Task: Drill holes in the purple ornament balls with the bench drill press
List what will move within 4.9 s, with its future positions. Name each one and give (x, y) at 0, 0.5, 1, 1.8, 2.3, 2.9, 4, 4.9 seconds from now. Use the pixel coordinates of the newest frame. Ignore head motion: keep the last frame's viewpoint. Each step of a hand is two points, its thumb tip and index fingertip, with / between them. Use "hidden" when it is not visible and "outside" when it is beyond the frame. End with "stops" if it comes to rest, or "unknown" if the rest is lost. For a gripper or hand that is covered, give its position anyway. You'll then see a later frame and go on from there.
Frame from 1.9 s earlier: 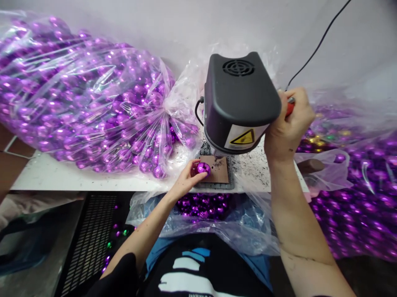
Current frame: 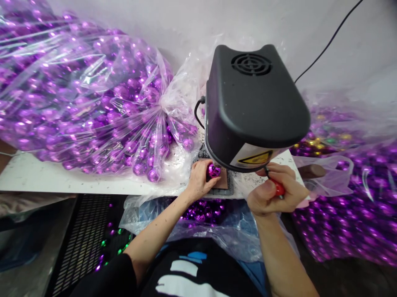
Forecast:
red-handled drill press lever: (277, 188) (270, 190) (295, 180) (308, 116) (311, 116) (304, 117) stops
purple ornament ball: hidden hidden hidden hidden hidden (167, 164) (195, 184) (210, 171)
left hand: (218, 175)/(215, 163) (219, 175)/(213, 165) (220, 175)/(213, 162) (158, 177)/(153, 171) (173, 164)/(178, 159) (162, 161)/(167, 162) (192, 180)/(200, 171) (214, 174)/(212, 162)
right hand: (259, 180)/(262, 174) (255, 180)/(254, 176) (275, 166)/(269, 160) (292, 95)/(287, 113) (293, 96)/(290, 114) (286, 97)/(286, 112) (294, 93)/(284, 112) (296, 93)/(285, 112)

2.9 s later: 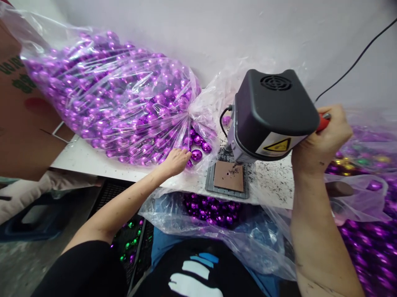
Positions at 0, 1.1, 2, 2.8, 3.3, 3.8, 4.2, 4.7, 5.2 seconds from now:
red-handled drill press lever: (322, 123) (323, 120) (323, 121) (324, 121) (328, 140) (305, 178) (299, 183) (292, 184) (285, 185)
purple ornament ball: (188, 162) (216, 178) (227, 172) (232, 171) stops
left hand: (184, 158)/(188, 159) (214, 173)/(219, 169) (230, 176)/(229, 164) (237, 176)/(232, 165) stops
right hand: (305, 106)/(305, 119) (312, 103)/(304, 119) (313, 102)/(304, 119) (311, 102)/(307, 119) (315, 125)/(305, 133) (287, 168)/(294, 164) (284, 173)/(287, 170) (280, 176)/(284, 168) (276, 178)/(273, 170)

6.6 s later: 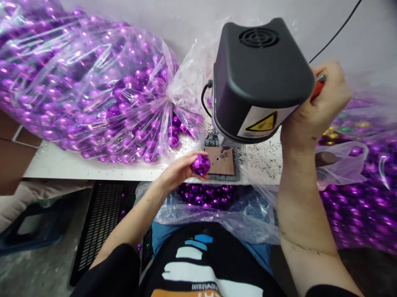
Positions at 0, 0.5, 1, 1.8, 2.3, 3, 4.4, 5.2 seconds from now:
red-handled drill press lever: (317, 87) (316, 86) (315, 87) (284, 163) (276, 166) (320, 104) (312, 88) (315, 86)
purple ornament ball: (200, 165) (211, 157) (220, 157) (220, 158) (221, 158) (219, 159) hidden hidden
purple ornament ball: (174, 142) (174, 142) (174, 142) (174, 142) (174, 142) (174, 142) (199, 163) (218, 156)
left hand: (198, 154)/(207, 156) (215, 160)/(210, 147) (224, 162)/(219, 151) (224, 162)/(221, 152) (224, 161)/(221, 151) (225, 164)/(219, 152) (197, 160)/(201, 155) (220, 162)/(218, 149)
right hand: (310, 62)/(293, 88) (311, 62)/(292, 88) (315, 59)/(291, 88) (268, 155)/(274, 148) (264, 159)/(267, 152) (312, 80)/(295, 102) (304, 61)/(294, 89) (306, 60)/(294, 88)

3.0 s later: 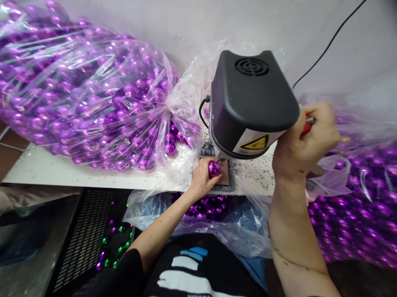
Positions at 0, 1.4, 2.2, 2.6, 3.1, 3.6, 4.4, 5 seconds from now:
red-handled drill press lever: (306, 126) (299, 111) (302, 110) (302, 111) (293, 163) (275, 179) (263, 179) (304, 126)
purple ornament ball: (171, 148) (195, 173) (214, 166) (217, 165) (216, 166) (216, 166) (217, 165) hidden
left hand: (220, 173)/(215, 162) (193, 170)/(197, 165) (215, 171)/(214, 158) (221, 169)/(216, 159) (220, 169)/(216, 160) (220, 170)/(217, 160) (221, 170)/(217, 159) (205, 211)/(207, 194)
right hand: (299, 105)/(285, 122) (292, 89)/(284, 110) (294, 88)/(284, 109) (293, 88)/(283, 111) (276, 149)/(278, 147) (260, 169)/(262, 167) (254, 172)/(251, 169) (298, 103)/(284, 123)

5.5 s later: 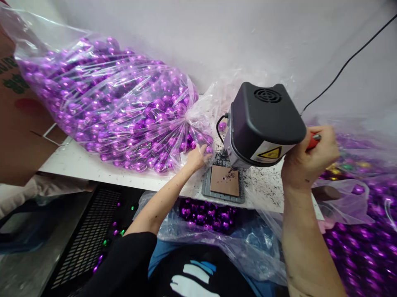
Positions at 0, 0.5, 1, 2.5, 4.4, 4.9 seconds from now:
red-handled drill press lever: (312, 142) (312, 136) (310, 132) (297, 181) (309, 131) (309, 131)
purple ornament ball: hidden (189, 148) (210, 178) (227, 177) (206, 222) hidden
left hand: (209, 153)/(207, 147) (190, 148)/(191, 143) (214, 181)/(214, 174) (230, 181)/(228, 171) (210, 232)/(212, 213) (202, 231)/(205, 213)
right hand: (305, 123)/(297, 137) (304, 120)/(297, 134) (299, 114)/(297, 129) (281, 175)/(287, 168) (318, 156)/(324, 149) unknown

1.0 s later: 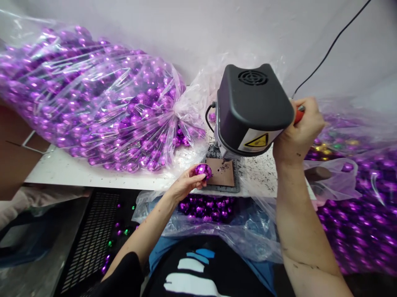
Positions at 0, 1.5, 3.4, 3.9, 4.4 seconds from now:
red-handled drill press lever: (298, 116) (287, 168) (297, 114) stops
purple ornament ball: (203, 172) (221, 168) (204, 215) hidden hidden
left hand: (207, 175)/(207, 167) (225, 173)/(221, 163) (208, 224)/(209, 206) (202, 223)/(204, 206) (154, 201)/(139, 191)
right hand: (286, 96)/(285, 113) (271, 163)/(277, 155) (306, 140)/(312, 132) unknown

